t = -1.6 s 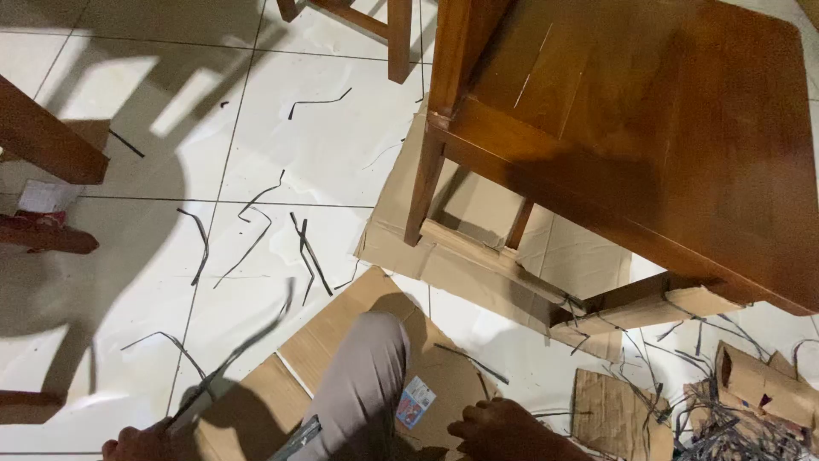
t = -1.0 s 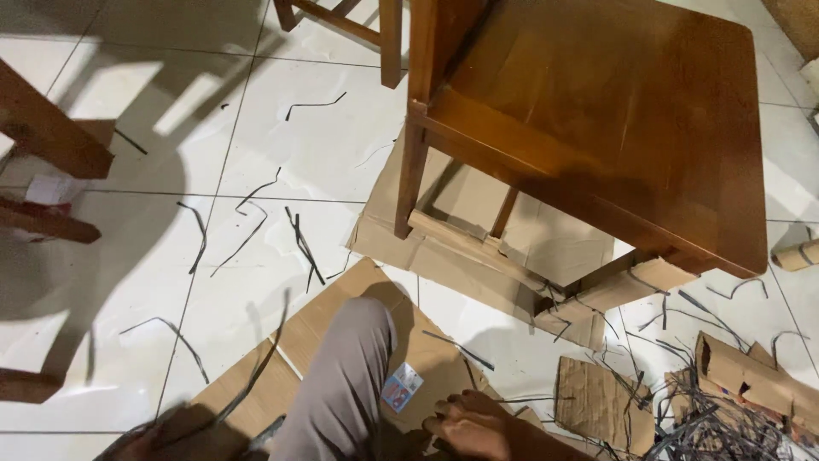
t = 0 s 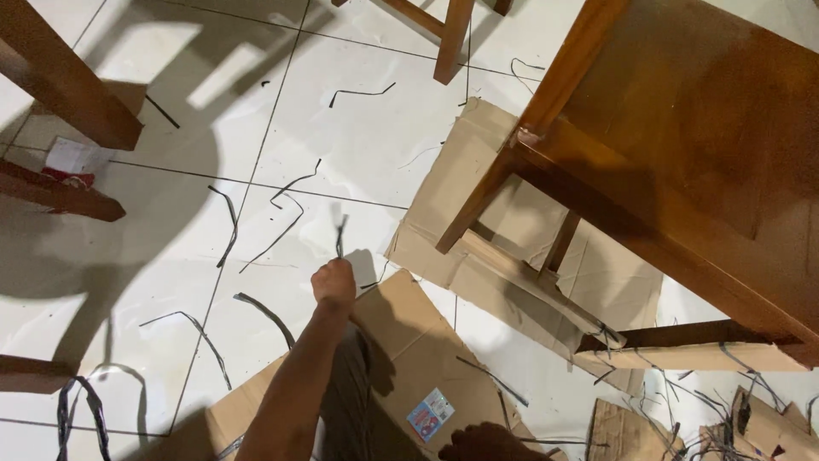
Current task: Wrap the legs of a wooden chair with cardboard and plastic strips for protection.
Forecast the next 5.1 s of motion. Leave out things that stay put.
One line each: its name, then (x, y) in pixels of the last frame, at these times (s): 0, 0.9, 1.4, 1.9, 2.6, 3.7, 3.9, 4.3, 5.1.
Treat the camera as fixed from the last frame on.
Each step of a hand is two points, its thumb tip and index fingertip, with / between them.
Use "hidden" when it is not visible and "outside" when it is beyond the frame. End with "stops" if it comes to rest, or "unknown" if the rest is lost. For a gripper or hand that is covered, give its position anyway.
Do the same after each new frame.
thin black plastic strip: (340, 238) (461, 310) (534, 324) (528, 337) (517, 317) (547, 311) (551, 304) (558, 299) (569, 296)
black plastic strip: (339, 251) (452, 348) (465, 386) stops
left hand: (340, 279)/(343, 273) (449, 353)/(442, 346) (438, 394)/(436, 379) (539, 307)/(546, 295) (540, 296)/(546, 284) (557, 290)/(559, 288) (559, 291)/(557, 290) (558, 294)/(553, 289) (555, 294)/(555, 296)
right hand: outside/(448, 455) (456, 329)/(462, 344) (529, 326)/(519, 329) (524, 338)/(523, 336) (526, 302)/(527, 304) (533, 304)/(539, 305) (536, 312)/(543, 314) (547, 316)/(547, 307) (562, 303)/(561, 303)

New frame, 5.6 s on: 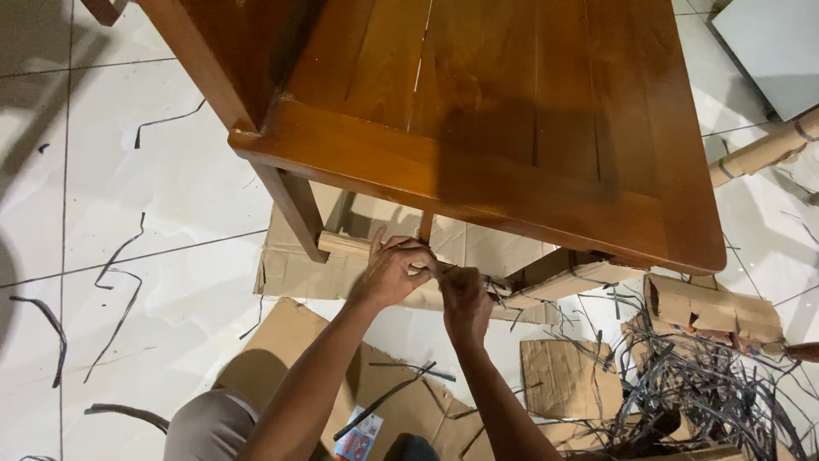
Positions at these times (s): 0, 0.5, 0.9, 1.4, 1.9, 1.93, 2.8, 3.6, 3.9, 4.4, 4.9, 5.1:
left hand: (431, 272)/(430, 271) (428, 271)/(427, 268) (429, 271)/(429, 268) (421, 265)/(426, 262) (424, 267)/(425, 264) (424, 265)/(424, 263) (424, 254)/(425, 251) (425, 254)/(425, 254) (425, 253)/(426, 252) (426, 265)/(427, 261) stops
right hand: (440, 274)/(450, 280) (435, 272)/(441, 273) (437, 271)/(436, 270) (439, 276)/(434, 272) (438, 278)/(436, 274) (438, 279)/(436, 275) (438, 288)/(431, 286) (436, 295)/(432, 300) (435, 296)/(431, 295) (436, 289)/(427, 292) stops

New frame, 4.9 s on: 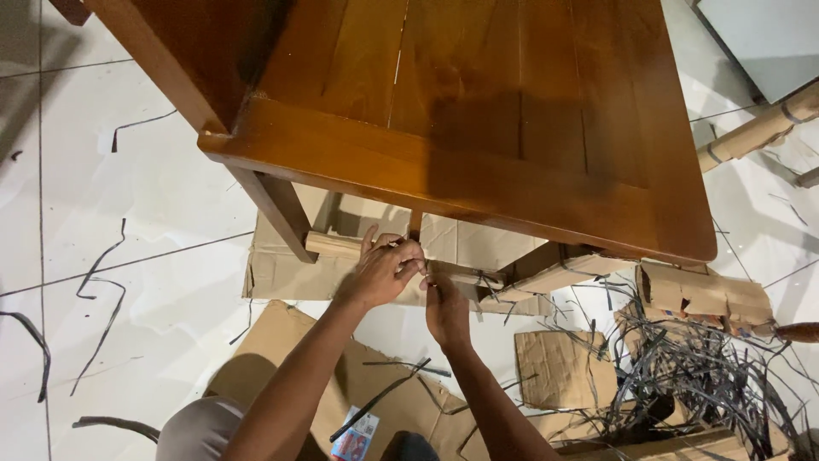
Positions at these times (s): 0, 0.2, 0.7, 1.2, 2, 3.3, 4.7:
right hand: (435, 287)/(425, 286) (433, 286)/(425, 289) (426, 294)/(419, 291) (434, 285)/(430, 282) (421, 271)/(423, 272) (428, 269)/(431, 272) (428, 275)/(426, 269)

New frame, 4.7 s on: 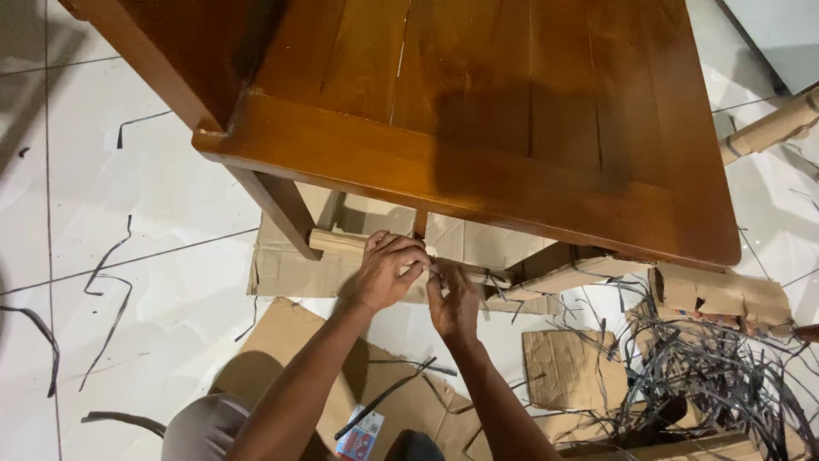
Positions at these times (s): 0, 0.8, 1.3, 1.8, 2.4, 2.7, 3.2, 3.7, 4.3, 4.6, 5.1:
left hand: (424, 264)/(428, 263) (426, 265)/(425, 265) (428, 265)/(427, 264) (426, 263)/(424, 262) (425, 267)/(427, 265) (424, 265)/(427, 263) (423, 265)/(424, 263) (422, 264)/(424, 263) (408, 265)/(416, 259) (330, 332)/(331, 324) (369, 401)/(365, 389)
right hand: (434, 273)/(432, 267) (434, 270)/(434, 267) (434, 272)/(435, 269) (433, 271)/(431, 268) (431, 268)/(431, 266) (430, 268)/(433, 269) (435, 285)/(435, 288) (431, 290)/(429, 295) (415, 317)/(416, 326) (418, 328)/(417, 333) (440, 336)/(440, 338)

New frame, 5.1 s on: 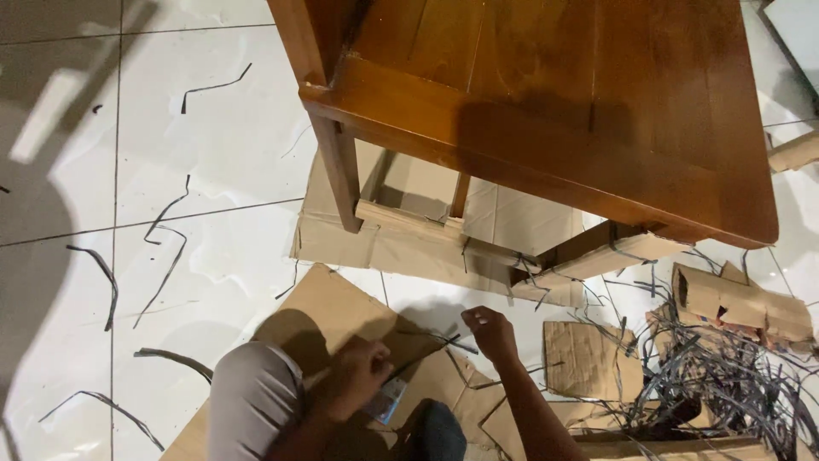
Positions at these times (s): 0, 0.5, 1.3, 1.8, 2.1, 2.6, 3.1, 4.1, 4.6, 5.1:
black plastic strip: (412, 361) (406, 357) (404, 346) (397, 337) (392, 336) stops
left hand: (392, 367)/(388, 356) (408, 353)/(402, 358) (406, 354)/(404, 340) (397, 337)/(395, 326) (397, 334)/(391, 333) (390, 328)/(387, 329) (397, 337)/(393, 328) (393, 329)/(389, 329) (384, 322)/(379, 323) (391, 326)/(391, 323)
right hand: (464, 314)/(463, 317) (458, 319)/(454, 323) (406, 338)/(409, 346) (394, 351)/(400, 348) (391, 351)/(395, 347) (392, 353)/(393, 366) (395, 353)/(397, 350) (390, 354)/(395, 363) (388, 355)/(388, 357) (392, 341)/(390, 347)

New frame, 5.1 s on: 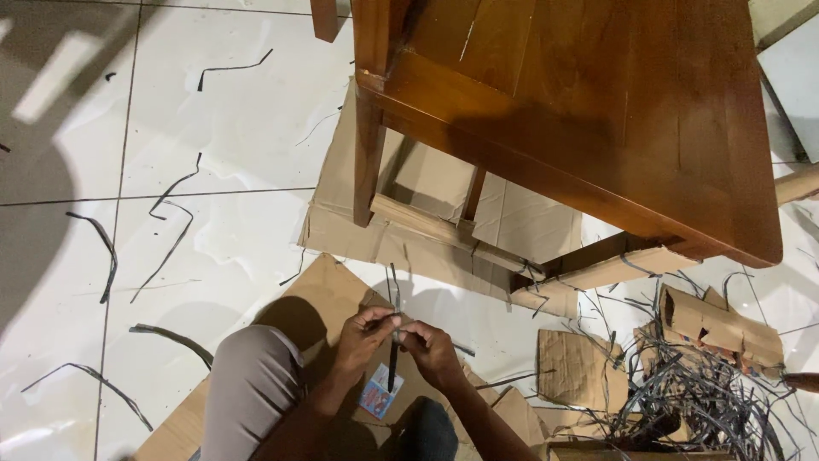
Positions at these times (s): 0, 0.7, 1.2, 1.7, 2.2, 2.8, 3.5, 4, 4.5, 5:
black plastic strip: (395, 329) (403, 328) (443, 344) (429, 335) (429, 306) (428, 284) (416, 258) (420, 247) (421, 228) (425, 222)
left hand: (397, 320)/(397, 317) (398, 328)/(403, 330) (339, 289)/(340, 291) (382, 308)/(386, 312) (403, 333)/(407, 347) (425, 240)/(431, 204) (424, 223)/(421, 211) (431, 206)/(422, 215) (424, 205)/(423, 212) (431, 212)/(435, 213)
right hand: (400, 334)/(396, 340) (406, 330)/(402, 334) (445, 343)/(447, 343) (405, 320)/(395, 333) (428, 293)/(426, 297) (428, 288)/(422, 290) (421, 235)/(422, 242) (421, 236)/(422, 237) (423, 244)/(414, 242) (421, 232)/(418, 232)

